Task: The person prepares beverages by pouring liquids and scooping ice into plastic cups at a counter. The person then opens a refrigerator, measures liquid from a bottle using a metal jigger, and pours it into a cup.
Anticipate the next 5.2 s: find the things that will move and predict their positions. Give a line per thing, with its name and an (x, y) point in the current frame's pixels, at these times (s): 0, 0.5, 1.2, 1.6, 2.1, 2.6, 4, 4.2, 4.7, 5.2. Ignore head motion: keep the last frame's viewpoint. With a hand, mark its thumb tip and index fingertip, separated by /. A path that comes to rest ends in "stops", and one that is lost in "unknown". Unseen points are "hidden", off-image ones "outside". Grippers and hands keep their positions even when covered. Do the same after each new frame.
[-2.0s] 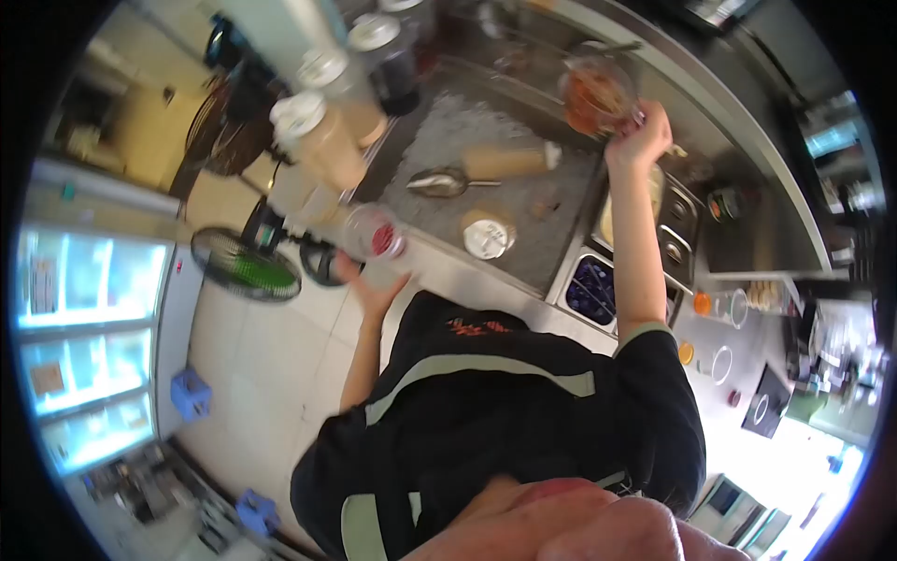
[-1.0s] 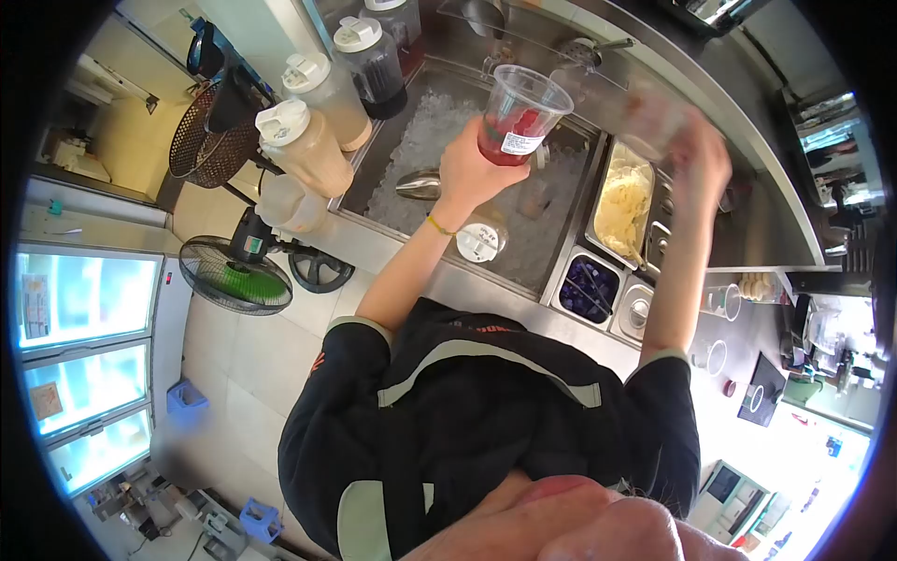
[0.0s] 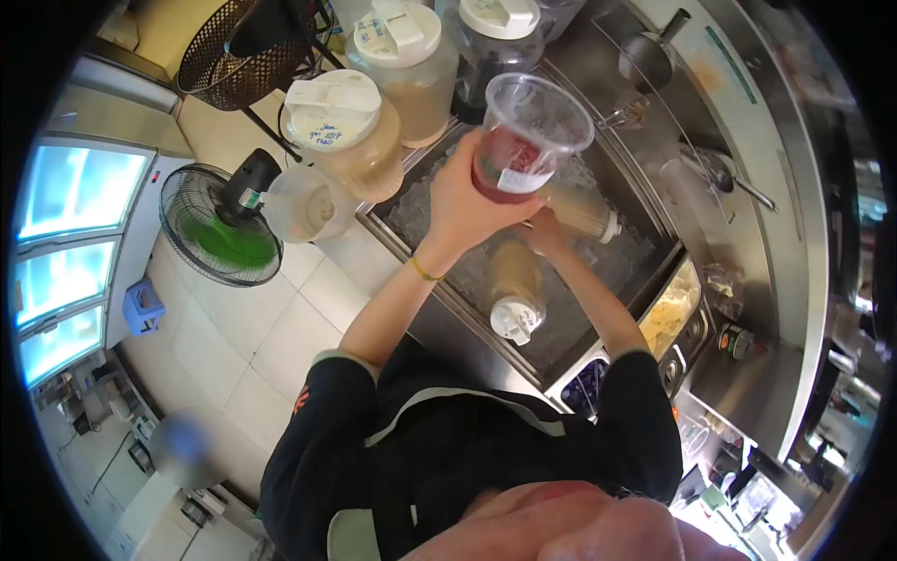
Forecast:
clear plastic cup with red drink: (526, 139) (411, 277) (389, 326) (410, 284) (495, 214) (490, 199) (514, 191) (573, 262) outside outside
metal ice scoop: (473, 211) (474, 203) (456, 206) (459, 209) (556, 216) (562, 225) (583, 219) (593, 313) hidden hidden
left hand: (537, 201)/(500, 138) (441, 298)/(421, 240) (405, 324)/(398, 297) (431, 311)/(413, 254) (505, 236)/(494, 190) (497, 217)/(479, 173) (523, 226)/(508, 176) (574, 298)/(577, 235) (592, 559)/(640, 538) (603, 502)/(612, 490)
right hand: (516, 220)/(529, 205) (489, 222)/(506, 203) (471, 210)/(476, 207) (504, 203)/(506, 201) (609, 206)/(618, 210) (586, 235)/(594, 232) (592, 237)/(607, 234) (566, 335)/(629, 270) outside/(637, 560) outside

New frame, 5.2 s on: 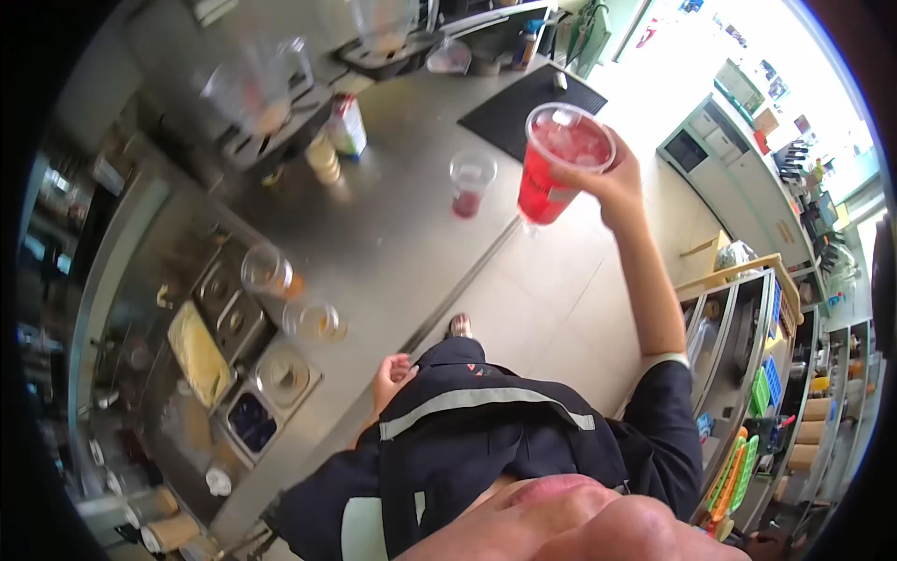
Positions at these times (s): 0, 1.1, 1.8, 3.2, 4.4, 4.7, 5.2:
clear plastic cup with red drink: (561, 164) hidden outside hidden hidden hidden hidden
small clear measuring jug: hidden hidden hidden hidden (53, 400) (51, 382) (49, 355)
clear plastic cup with red drink: (469, 184) (469, 184) (469, 184) (380, 517) (217, 533) (217, 529) (177, 553)
sealed cup of milk tea: hidden hidden (501, 131) hidden hidden hidden (331, 264)
left hand: (413, 364)/(396, 351) outside (525, 122)/(490, 112) (431, 532)/(381, 504) (229, 541)/(210, 539) (225, 537)/(208, 531) outside/(137, 557)
right hand: (555, 168)/(574, 120) outside outside (442, 485)/(369, 490) (237, 540)/(212, 524) (240, 528)/(214, 516) (43, 355)/(46, 324)

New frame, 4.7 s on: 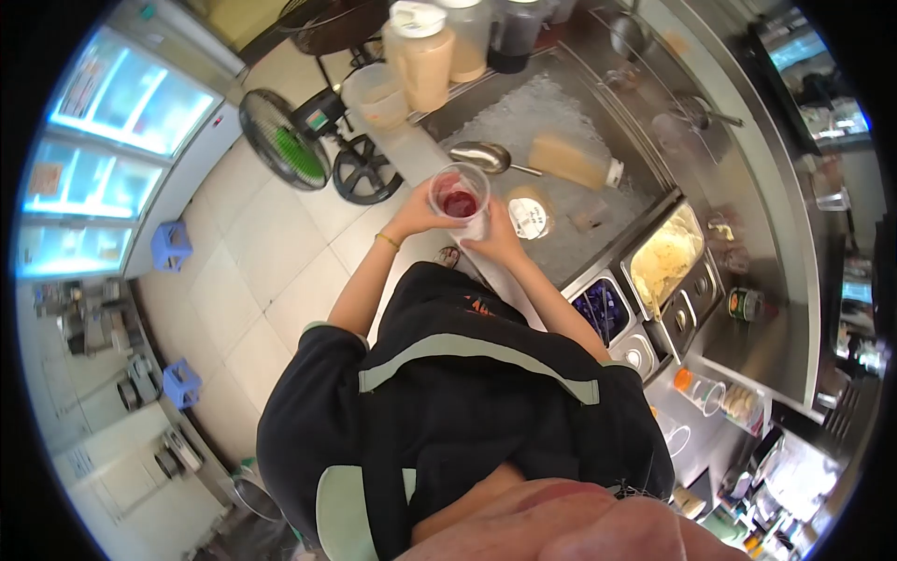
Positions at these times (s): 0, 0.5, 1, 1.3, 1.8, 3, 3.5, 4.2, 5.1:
small clear measuring jug: (831, 191) (832, 186) (782, 161) (790, 118) (778, 115) hidden (731, 133) (671, 138) (829, 209)
clear plastic cup with red drink: (460, 195) (496, 192) (496, 192) (496, 192) (496, 192) (496, 192) (456, 189) (609, 154) (562, 39)
left hand: (461, 228)/(457, 176) (469, 96)/(497, 48) unknown
right hand: (465, 244)/(483, 199) (844, 198)/(845, 210) (830, 181)/(822, 187) (833, 133)/(831, 153) (823, 139)/(819, 154) unknown

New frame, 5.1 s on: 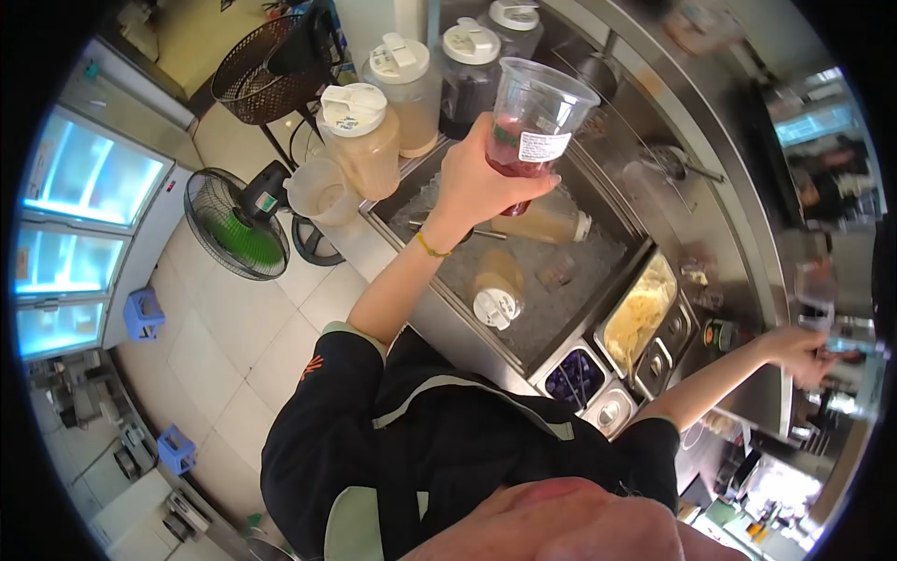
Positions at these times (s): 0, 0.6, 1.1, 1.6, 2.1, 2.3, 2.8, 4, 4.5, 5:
metal ice scoop: (425, 224) (452, 228) (478, 231) (495, 246) (517, 264) hidden hidden (534, 207) (454, 242) (505, 244)
clear plastic cup with red drink: (531, 133) (485, 129) (438, 257) (448, 192) (474, 188) (474, 184) (467, 182) (465, 203) (457, 191) (456, 191)
left hand: (554, 184)/(521, 133) (504, 155)/(468, 117) (454, 264)/(428, 213) (453, 217)/(425, 170) (470, 243)/(436, 170) (466, 239)/(436, 174) (457, 211)/(441, 172) (475, 213)/(459, 178) (471, 195)/(445, 163) (473, 208)/(450, 170)
right hand: (822, 326)/(825, 347) (458, 226)/(464, 220) (497, 229)/(503, 226) (489, 239)/(495, 241) (527, 252)/(534, 255) (520, 246)/(530, 243) (441, 218)/(449, 215) (571, 220)/(576, 219) (459, 231)/(464, 229) (536, 243)/(543, 247)

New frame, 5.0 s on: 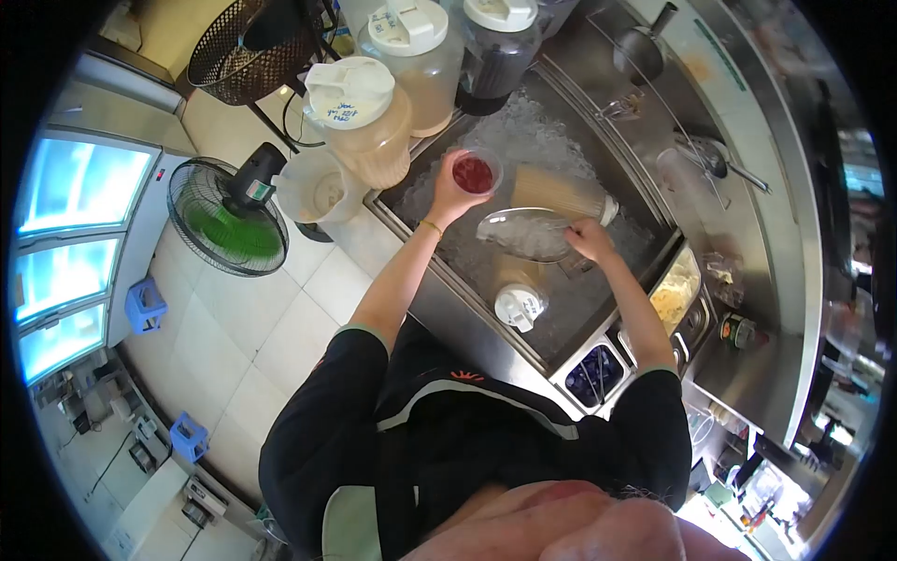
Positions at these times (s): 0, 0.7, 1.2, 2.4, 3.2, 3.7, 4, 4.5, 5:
metal ice scoop: (528, 234) (609, 257) (558, 245) (584, 232) hidden hidden hidden hidden hidden
clear plastic cup with red drink: (474, 174) (494, 202) (404, 233) (506, 223) (131, 468) (88, 449) (65, 429) hidden hidden
glass refrigerator door: (67, 278) (67, 278) (67, 278) (67, 278) (67, 278) (67, 278) (67, 278) (67, 278) (36, 282)
left hand: (495, 196)/(468, 152) (513, 227)/(481, 176) (446, 264)/(389, 191) (523, 250)/(497, 197) (148, 471)/(116, 462) (79, 444)/(78, 443) (58, 424)/(59, 424) unknown
right hand: (562, 234)/(569, 236) (641, 266)/(649, 279) (571, 253)/(577, 242) (635, 223)/(647, 233) (453, 234)/(469, 214) (103, 291)/(91, 285) (83, 273)/(78, 268) (52, 321)/(50, 309) (54, 326)/(54, 321)

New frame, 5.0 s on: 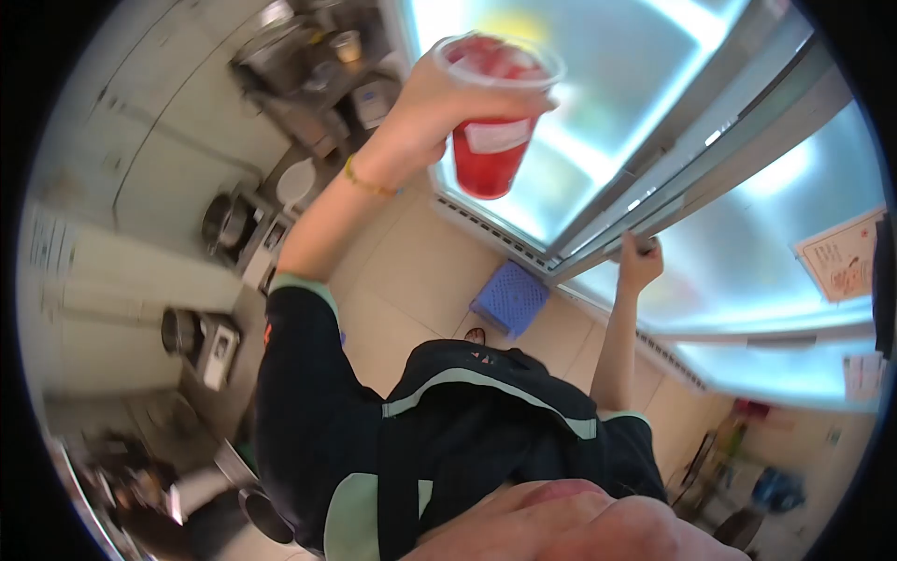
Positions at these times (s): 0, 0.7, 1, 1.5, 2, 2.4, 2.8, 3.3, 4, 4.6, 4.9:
clear plastic cup with red drink: (495, 116) (651, 240) (687, 239) (714, 211) (700, 179) (702, 176) (704, 173) (702, 211) (596, 443) outside outside
glass refrigerator door: (757, 238) (862, 299) stops
left hand: (547, 115)/(527, 69) (650, 277)/(661, 218) (696, 270)/(689, 218) (726, 230)/(706, 191) (705, 203)/(700, 193) (708, 200)/(699, 186) (713, 199)/(700, 177) (716, 231)/(696, 192) (569, 484)/(637, 416) outside outside
right hand: (627, 234)/(638, 236) (680, 268)/(683, 265) unknown

